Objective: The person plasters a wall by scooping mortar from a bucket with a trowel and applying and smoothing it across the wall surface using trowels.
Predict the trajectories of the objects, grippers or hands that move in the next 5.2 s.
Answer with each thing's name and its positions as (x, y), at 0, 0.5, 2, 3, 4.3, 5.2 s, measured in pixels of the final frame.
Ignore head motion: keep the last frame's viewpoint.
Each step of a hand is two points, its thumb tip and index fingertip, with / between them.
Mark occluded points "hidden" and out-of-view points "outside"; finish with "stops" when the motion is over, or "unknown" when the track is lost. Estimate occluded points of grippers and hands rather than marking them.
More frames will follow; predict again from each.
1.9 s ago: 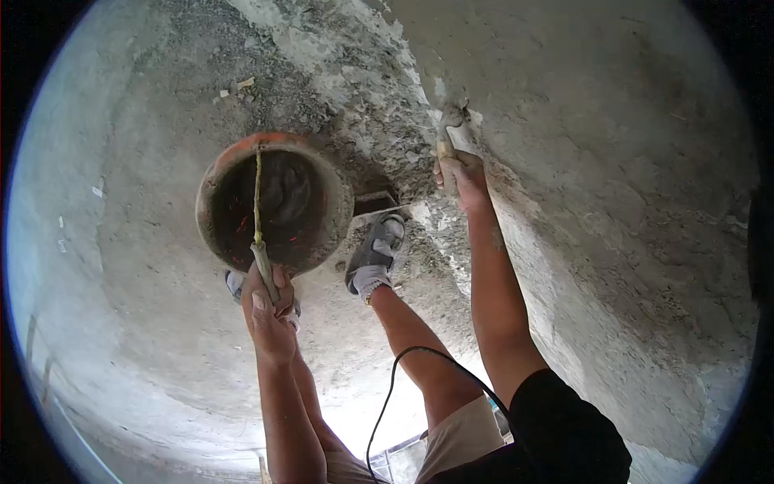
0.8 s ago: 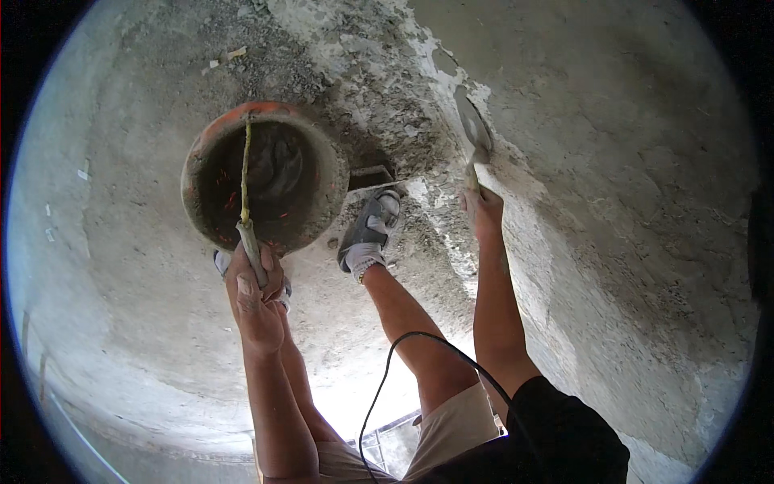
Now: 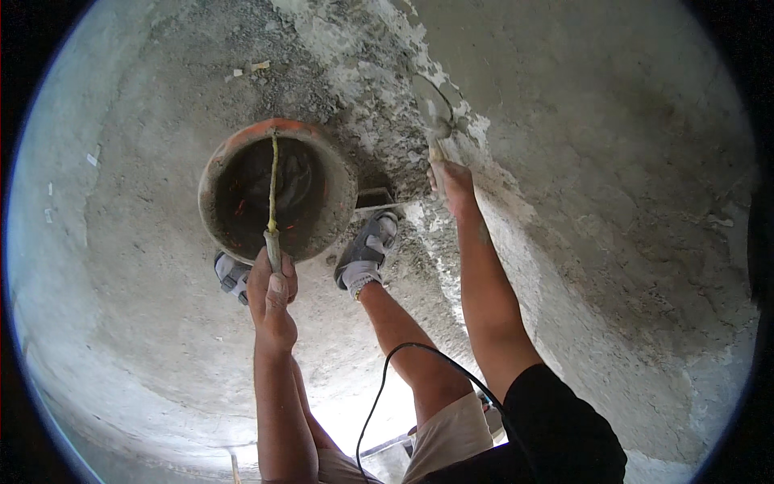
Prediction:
orange mortar bucket: (277, 194) (266, 197) (259, 193) (261, 193) (252, 191) (261, 189)
pointed trowel with wooden handle: (438, 123) (452, 80) (346, 224) (274, 206) (262, 200) (273, 199)
long flat plastering float: (376, 201) (376, 201) (376, 201) (370, 203) (381, 31) (445, 38)
left hand: (274, 277)/(290, 270) (264, 279)/(284, 276) (249, 277)/(276, 272) (220, 277)/(251, 271) (215, 271)/(246, 267) (221, 273)/(251, 273)
right hand: (433, 162)/(429, 165) (442, 110)/(437, 114) (380, 267)/(384, 275) (384, 222)/(379, 206) (379, 69)/(397, 30) (416, 62)/(442, 25)

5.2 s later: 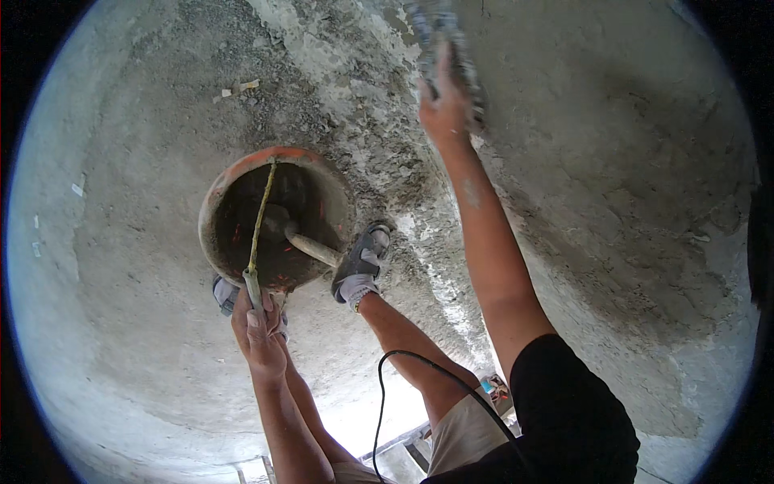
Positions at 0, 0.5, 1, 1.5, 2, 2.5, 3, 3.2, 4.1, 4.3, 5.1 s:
long flat plastering float: (447, 58) (475, 72) (421, 82) (421, 88) (423, 100) (467, 82) (496, 68) (432, 64) (394, 59) (503, 74) (454, 81)
left hand: (247, 310)/(271, 303) (253, 314)/(276, 305) (255, 313)/(278, 302) (260, 310)/(280, 304) (263, 311)/(284, 304) (260, 314)/(279, 306) (257, 316)/(277, 309) (256, 314)/(276, 309) (249, 306)/(271, 300) (248, 311)/(272, 299) (254, 310)/(276, 300)
right hand: (418, 82)/(445, 45) (440, 102)/(476, 67) (408, 126)/(433, 88) (408, 127)/(424, 94) (416, 130)/(433, 101) (440, 130)/(469, 99) (459, 122)/(496, 90) (423, 100)/(448, 70) (379, 94)/(405, 56) (458, 106)/(499, 72) (444, 122)/(470, 91)

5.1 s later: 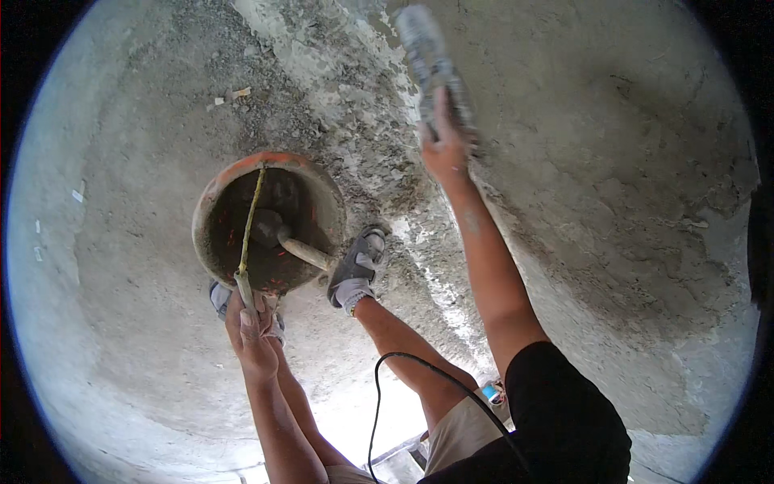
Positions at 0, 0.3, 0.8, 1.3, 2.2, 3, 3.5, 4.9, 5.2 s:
orange mortar bucket: (269, 224) (266, 222) (262, 226) (258, 229) (252, 231) (270, 226) (272, 226) (233, 286) (242, 268)
pointed trowel with wooden handle: (282, 235) (279, 234) (272, 236) (266, 242) (263, 251) (281, 239) (284, 240) (284, 284) (277, 240)
long flat plastering float: (435, 79) (386, 111) (369, 224) stops
left hand: (239, 310)/(263, 301) (239, 310)/(263, 306) (241, 309)/(263, 306) (267, 301)/(271, 306) (265, 303)/(268, 306) (258, 310)/(261, 295) (248, 306)/(257, 303) (344, 361)/(321, 349) (331, 335)/(328, 329)
right hand: (431, 121)/(455, 89) (382, 162)/(401, 129) (417, 232)/(423, 226) (342, 313)/(341, 299) (327, 292)/(339, 288) (340, 308)/(349, 304) (335, 301)/(339, 296) (316, 276)/(291, 266) (315, 260)/(293, 237)

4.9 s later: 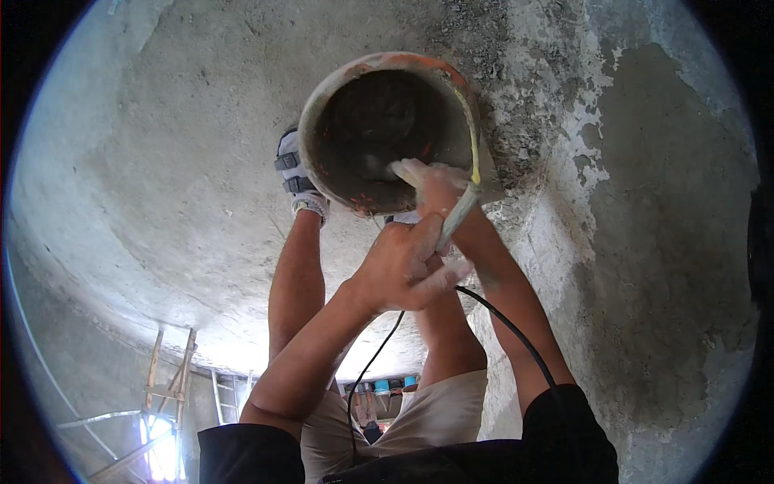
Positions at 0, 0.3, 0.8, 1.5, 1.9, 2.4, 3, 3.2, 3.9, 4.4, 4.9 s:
orange mortar bucket: (389, 133) (407, 125) (422, 125) (432, 151) (384, 144) (380, 84) (457, 108) (446, 107) (461, 109) (445, 101) (437, 99)
pointed trowel with wooden handle: (392, 169) (417, 128) (436, 141) (427, 183) (378, 174) (365, 147) (409, 197) (438, 190) (571, 145) (561, 178) (570, 149)
left hand: (467, 278)/(439, 253) (457, 246)/(453, 239) (470, 246)/(456, 243) (484, 253)/(469, 247) (481, 258)/(468, 255) (393, 214)/(393, 212) (405, 208)/(397, 225) (408, 201)/(403, 225) (404, 198)/(398, 215) (395, 188)/(398, 213) (387, 185)/(389, 211)
right hand: (430, 184)/(412, 159) (439, 170)/(436, 136) (445, 178)/(454, 154) (442, 202)/(446, 199) (401, 201)/(407, 187) (423, 182)/(422, 155) (443, 226)/(453, 211) (457, 221)/(468, 213) (538, 173)/(534, 169) (530, 205)/(525, 202) (549, 165)/(543, 160)

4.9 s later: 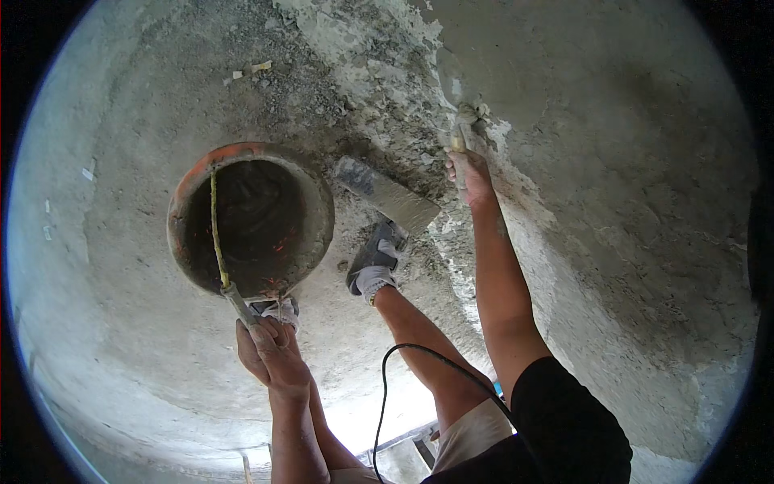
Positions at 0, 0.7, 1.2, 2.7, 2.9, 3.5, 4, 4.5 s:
orange mortar bucket: (250, 221) (258, 219) (246, 223) (233, 230) (234, 231) (235, 230) (240, 238) (240, 278)
pointed trowel with wooden handle: (463, 121) (464, 103) (477, 173) (437, 80) (424, 45) (460, 110) (454, 140) (479, 204)
left hand: (251, 324)/(270, 337) (259, 319)/(280, 324) (249, 322)/(273, 326) (249, 323)/(269, 334) (248, 325)/(270, 328) (250, 327)/(271, 331) (251, 326)/(274, 332) (257, 377)/(276, 370)
right hand: (451, 154)/(445, 151) (458, 158)/(457, 163) (467, 222)/(465, 229) (434, 126)/(432, 129) (426, 103)/(425, 104) (448, 158)/(446, 162) (450, 194)/(451, 204) (480, 246)/(482, 264)

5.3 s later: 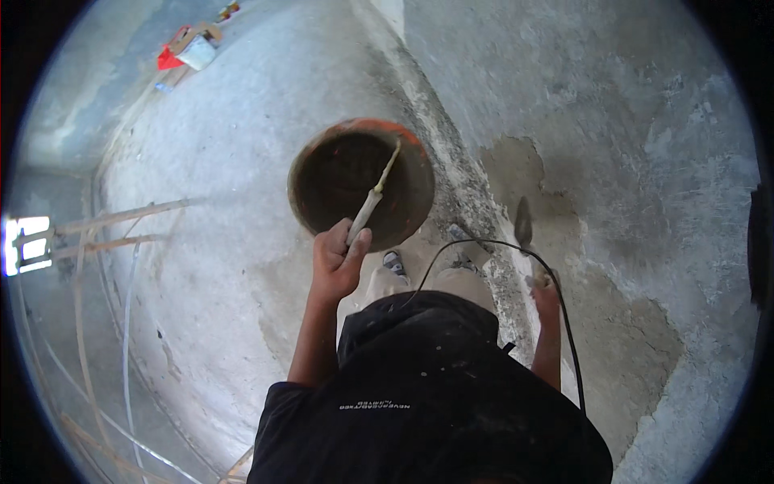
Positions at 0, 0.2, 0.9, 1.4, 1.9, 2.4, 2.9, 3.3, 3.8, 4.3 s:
orange mortar bucket: (362, 184) (355, 178) (460, 260) (487, 257) (477, 255) (476, 264) (458, 265) (451, 266) (441, 266) (434, 265)
pointed trowel with wooden handle: (524, 235) (539, 230) (449, 261) (471, 249) (474, 250) (465, 246) (466, 247) (441, 274) (452, 267) (467, 299)
left hand: (366, 229)/(353, 249) (327, 229)/(327, 251) (454, 334)/(435, 333) (472, 351)/(454, 343) (471, 356)/(454, 345) (442, 377)/(441, 352) (417, 393)/(429, 356) (424, 393)/(437, 356) (452, 397)/(457, 363) (495, 412)/(498, 378)
right hand: (528, 283)/(539, 276) (544, 275)/(551, 260) (455, 277)/(457, 263) (482, 279)/(482, 261) (486, 282)/(485, 261) (469, 279)/(471, 262) (472, 276)/(475, 258) (461, 293)/(457, 279) (476, 292)/(471, 267) (492, 317)/(494, 295)

